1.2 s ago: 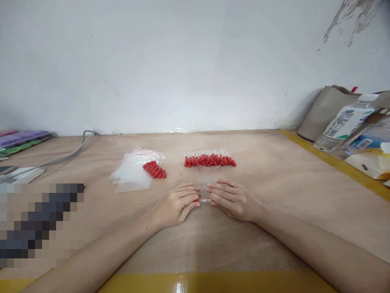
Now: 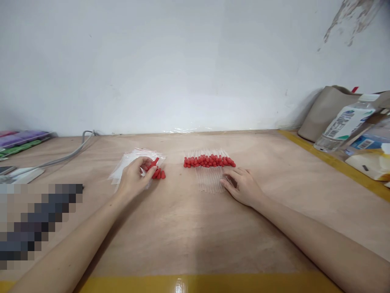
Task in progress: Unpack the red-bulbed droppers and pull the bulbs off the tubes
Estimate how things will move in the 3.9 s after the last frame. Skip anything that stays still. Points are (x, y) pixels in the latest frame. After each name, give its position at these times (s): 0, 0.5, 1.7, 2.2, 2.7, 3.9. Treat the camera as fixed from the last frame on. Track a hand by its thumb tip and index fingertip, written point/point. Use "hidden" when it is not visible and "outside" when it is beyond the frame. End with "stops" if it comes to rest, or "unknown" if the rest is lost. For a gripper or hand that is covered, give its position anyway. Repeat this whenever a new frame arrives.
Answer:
red dropper bulb: (154, 164) (158, 171) hidden hidden hidden hidden
red dropper bulb: hidden hidden (178, 153) (189, 192) (192, 194) (167, 173)
clear dropper tube: hidden hidden (190, 152) (203, 190) (202, 194) (212, 175)
left hand: (155, 167)/(152, 163) (165, 173)/(164, 171) (181, 156)/(180, 154) (183, 198)/(186, 195) (195, 199)/(199, 195) (166, 175)/(171, 172)
right hand: (224, 180)/(223, 177) (221, 183)/(223, 177) (223, 183)/(223, 174) (212, 194)/(206, 180) (206, 198)/(201, 192) (222, 183)/(214, 177)

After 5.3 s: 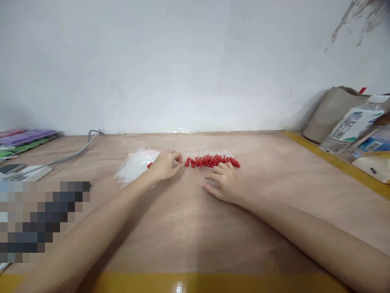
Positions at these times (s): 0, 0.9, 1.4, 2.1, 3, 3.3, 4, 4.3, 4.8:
red dropper bulb: hidden (186, 178) (192, 193) (198, 198) (156, 163) (155, 160) (148, 161) hidden hidden
clear dropper tube: hidden (201, 176) (205, 193) (206, 198) (220, 176) (203, 173) (198, 177) hidden hidden
red dropper bulb: (187, 163) (187, 163) (187, 163) (187, 163) (187, 163) (187, 163) (187, 163) (187, 163) (186, 172)
left hand: (182, 164)/(181, 163) (182, 180)/(183, 177) (195, 197)/(200, 186) (197, 201)/(203, 197) (157, 166)/(161, 162) (158, 162)/(155, 157) (153, 162)/(150, 154) (165, 162)/(162, 156) (186, 162)/(183, 164)
right hand: (203, 185)/(208, 181) (220, 185)/(217, 167) (211, 194)/(206, 192) (211, 201)/(205, 198) (228, 179)/(220, 171) (205, 174)/(199, 173) (192, 185)/(197, 181) (186, 192)/(198, 184) (214, 191)/(213, 188)

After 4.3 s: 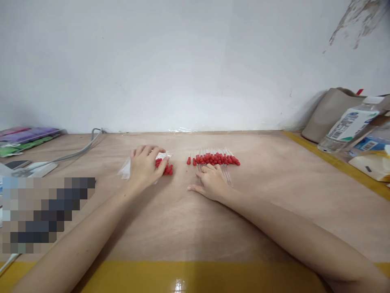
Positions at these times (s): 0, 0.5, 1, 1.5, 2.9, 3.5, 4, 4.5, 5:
red dropper bulb: (189, 161) (187, 170) (186, 179) (194, 188) (192, 184) (160, 159) hidden hidden hidden
clear dropper tube: hidden hidden (201, 179) (207, 188) (226, 171) (198, 170) (196, 176) hidden hidden
red dropper bulb: hidden hidden hidden hidden hidden hidden hidden (194, 160) (181, 162)
left hand: (167, 159)/(164, 153) (187, 160)/(184, 162) (185, 179)/(183, 181) (198, 193)/(199, 185) (190, 185)/(195, 179) (159, 159)/(157, 156) (181, 164)/(180, 164) (196, 164)/(191, 165) (179, 167)/(180, 164)
right hand: (187, 188)/(199, 180) (214, 187)/(213, 184) (219, 186)/(218, 165) (211, 189)/(205, 185) (234, 176)/(227, 169) (201, 171)/(200, 175) (187, 185)/(195, 177) (201, 195)/(206, 186) (219, 181)/(215, 168)

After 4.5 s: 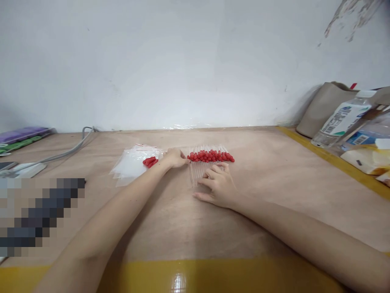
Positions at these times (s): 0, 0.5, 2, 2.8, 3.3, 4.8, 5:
red dropper bulb: (188, 158) (174, 161) (194, 193) (142, 154) (147, 158) hidden hidden
clear dropper tube: hidden (186, 151) (201, 193) (205, 165) (191, 167) hidden hidden
red dropper bulb: hidden hidden hidden hidden hidden (180, 154) (182, 166)
left hand: (190, 162)/(185, 163) (171, 166)/(173, 163) (193, 197)/(198, 193) (144, 154)/(147, 155) (155, 158)/(152, 159) (187, 154)/(182, 161) (182, 170)/(177, 171)
right hand: (194, 193)/(199, 184) (212, 179)/(208, 166) (206, 196)/(200, 194) (214, 172)/(207, 165) (193, 170)/(193, 173) (192, 183)/(193, 178) (211, 182)/(209, 173)

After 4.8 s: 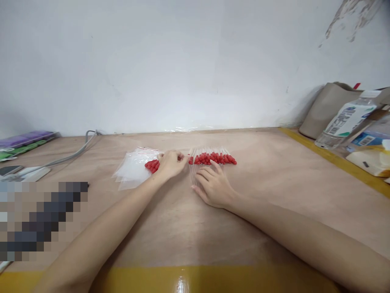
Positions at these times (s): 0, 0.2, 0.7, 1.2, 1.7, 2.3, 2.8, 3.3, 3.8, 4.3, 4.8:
red dropper bulb: (182, 157) (184, 169) (194, 190) (198, 192) (197, 195) (176, 174) (152, 156) (149, 160) hidden hidden hidden
clear dropper tube: (190, 151) (192, 157) (207, 189) (203, 192) (204, 195) (217, 176) (189, 168) (187, 176) hidden hidden hidden
red dropper bulb: hidden hidden hidden hidden hidden hidden hidden hidden hidden (179, 161) (198, 191)
clear dropper tube: hidden hidden hidden hidden hidden hidden hidden hidden hidden (183, 155) (214, 191)
left hand: (190, 156)/(185, 164) (184, 173)/(180, 174) (192, 193)/(191, 188) (200, 195)/(204, 190) (197, 198)/(201, 196) (173, 175)/(177, 171) (153, 156)/(150, 154) (153, 154)/(152, 160) (178, 162)/(174, 162) (180, 163)/(175, 167) (191, 193)/(193, 190)
right hand: (195, 187)/(195, 181) (213, 186)/(211, 177) (211, 192)/(204, 186) (206, 195)/(200, 188) (209, 197)/(204, 196) (225, 179)/(218, 172) (190, 172)/(188, 173) (177, 188)/(187, 183) (188, 184)/(196, 184) (220, 181)/(217, 180) (211, 194)/(205, 178)

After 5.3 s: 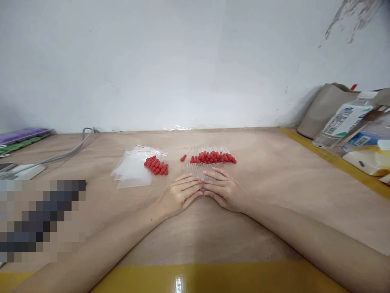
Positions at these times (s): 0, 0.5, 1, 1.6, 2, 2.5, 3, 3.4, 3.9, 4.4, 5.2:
red dropper bulb: (200, 190) (197, 193) (166, 168) (151, 153) (150, 158) hidden hidden hidden hidden hidden hidden
clear dropper tube: (204, 190) (204, 193) (226, 168) (185, 167) (185, 174) (186, 177) hidden hidden hidden hidden hidden
red dropper bulb: (183, 158) (183, 158) (183, 158) (183, 158) (183, 158) (183, 158) (184, 155) (191, 183) (193, 189) (198, 193) (183, 189)
clear dropper tube: (190, 151) (190, 151) (190, 151) (190, 151) (190, 151) (190, 151) (190, 149) (207, 181) (204, 189) (204, 193) (233, 175)
left hand: (200, 194)/(206, 189) (199, 196)/(201, 194) (163, 167)/(166, 166) (154, 153)/(149, 154) (152, 152)/(151, 157) (159, 150)/(157, 152) (186, 156)/(180, 160) (187, 184)/(186, 182) (198, 195)/(202, 184) (198, 197)/(202, 195) (185, 190)/(187, 189)
right hand: (207, 192)/(200, 187) (209, 196)/(203, 193) (230, 173)/(223, 164) (186, 173)/(185, 175) (175, 189)/(185, 184) (190, 184)/(193, 180) (222, 179)/(219, 179) (217, 187)/(211, 169) (209, 191)/(202, 187) (209, 195)/(205, 196) (234, 181)/(224, 177)

